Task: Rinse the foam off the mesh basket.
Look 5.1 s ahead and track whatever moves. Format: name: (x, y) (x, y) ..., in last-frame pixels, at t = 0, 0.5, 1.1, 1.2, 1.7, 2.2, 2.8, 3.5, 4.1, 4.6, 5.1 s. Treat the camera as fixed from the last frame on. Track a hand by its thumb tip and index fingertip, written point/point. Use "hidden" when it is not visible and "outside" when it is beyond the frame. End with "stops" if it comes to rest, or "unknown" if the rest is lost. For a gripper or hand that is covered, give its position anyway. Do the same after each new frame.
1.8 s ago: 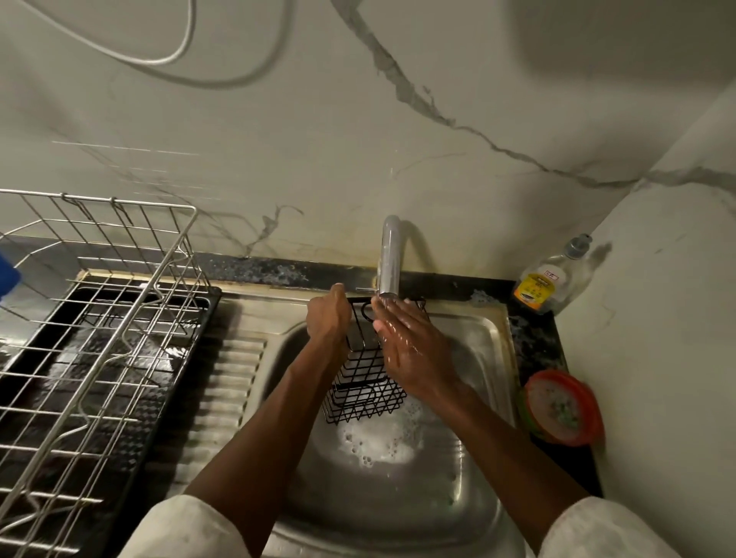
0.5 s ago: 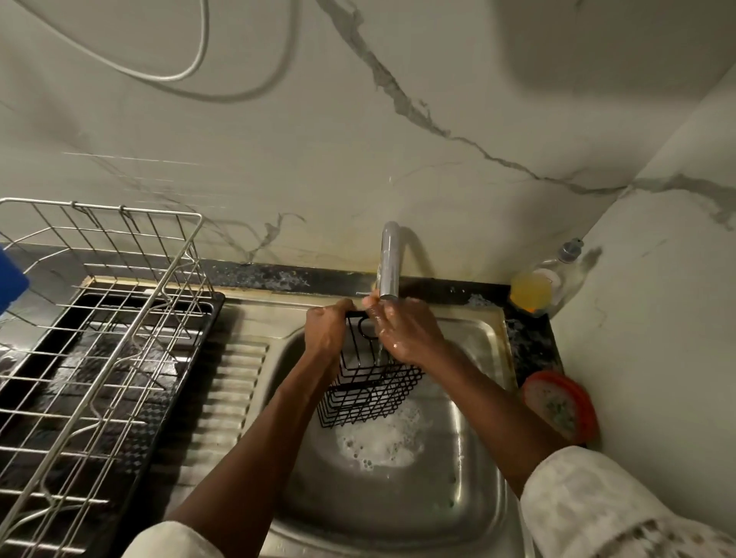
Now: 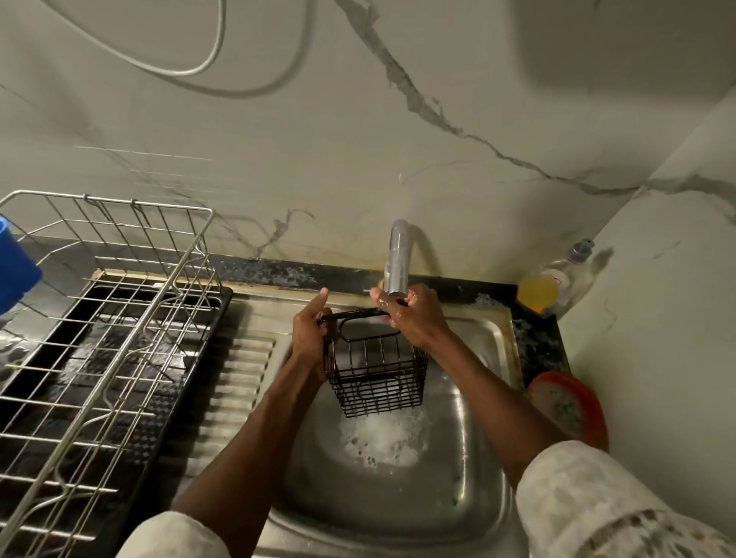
black wire mesh basket: (376, 366) (387, 367) (397, 364) (400, 361) (401, 347) (397, 341) (363, 356) (373, 353) (374, 356) (377, 355) (397, 363)
left hand: (329, 291)/(322, 326) (367, 287)/(370, 323) (381, 287)/(380, 315) (372, 283)/(373, 314) (350, 273)/(349, 304) (341, 273)/(332, 305) (353, 292)/(352, 326) (335, 295)/(342, 314) (358, 278)/(350, 312) (328, 302)/(333, 318) (366, 285)/(366, 316)
right hand: (375, 292)/(384, 312) (401, 292)/(398, 327) (392, 300)/(394, 332) (372, 293)/(376, 322) (354, 285)/(362, 319) (340, 294)/(347, 306) (368, 300)/(387, 321) (370, 291)/(381, 302) (391, 293)/(398, 313) (403, 279)/(392, 299) (394, 279)/(389, 301)

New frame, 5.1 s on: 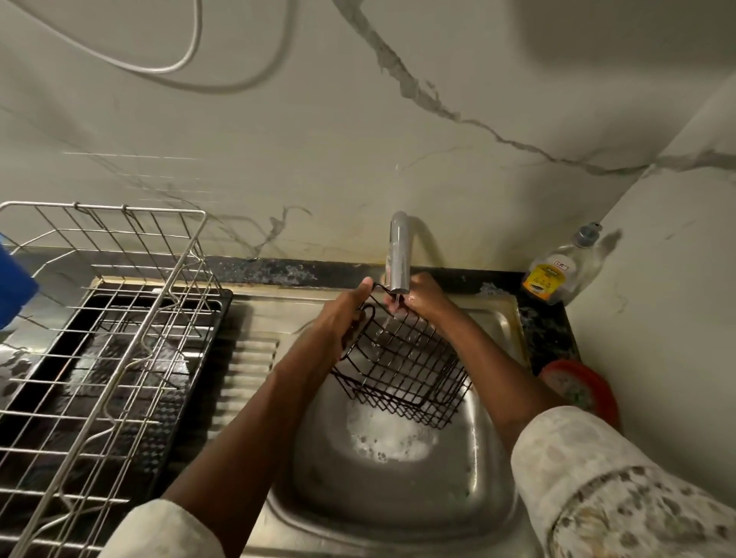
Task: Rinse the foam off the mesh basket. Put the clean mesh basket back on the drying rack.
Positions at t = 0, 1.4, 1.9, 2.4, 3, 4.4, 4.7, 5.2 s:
black wire mesh basket: (403, 359) (377, 363) (352, 364) (347, 364) (346, 373) (391, 355) (378, 359) (378, 360)
left hand: (367, 282)/(368, 313) (312, 322)/(324, 335) (286, 325)/(293, 339) (276, 331)/(281, 349) (267, 343)/(274, 360) (329, 350)/(345, 349) (315, 366)/(325, 346) (314, 363)/(323, 346)
right hand: (395, 273)/(391, 295) (381, 296)/(398, 296) (344, 319)/(379, 307) (330, 332)/(374, 322) (410, 293)/(403, 329) (451, 321)/(439, 311) (407, 296)/(406, 291) (376, 299)/(373, 271)

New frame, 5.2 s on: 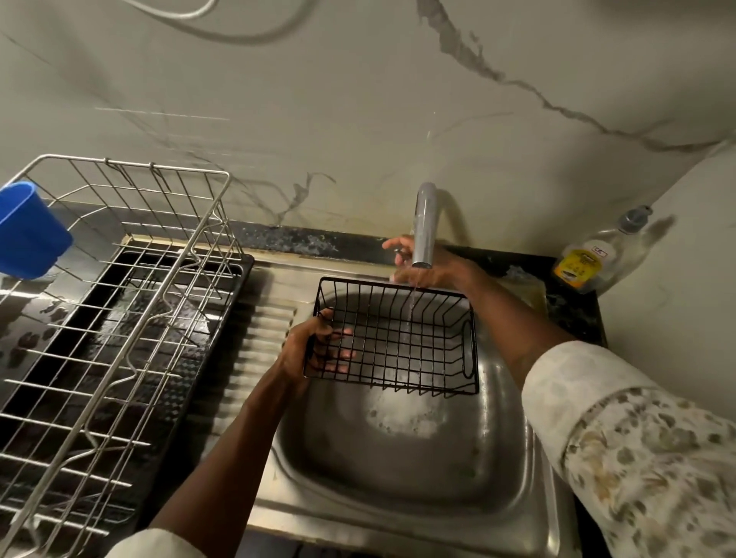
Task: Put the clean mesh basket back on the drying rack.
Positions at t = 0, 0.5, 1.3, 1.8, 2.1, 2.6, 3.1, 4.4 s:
black wire mesh basket: (393, 336) (373, 337) (406, 362) (417, 345) (401, 391) (406, 372) (379, 367) outside
chrome tap handle: (398, 251) (412, 262) (412, 262) (412, 262) (412, 262) (412, 262) (412, 262) hidden
left hand: (330, 333)/(340, 317) (308, 326)/(332, 333) (295, 304)/(358, 336) (353, 351)/(340, 319) (351, 355)/(352, 371) (339, 347)/(346, 361) (315, 346)/(320, 361) outside
right hand: (396, 274)/(396, 246) (471, 350)/(456, 292) (464, 340)/(481, 327) (499, 358)/(509, 332) (459, 369)/(463, 386) (471, 354)/(465, 371) (448, 345)/(444, 365) (55, 195)/(83, 212)

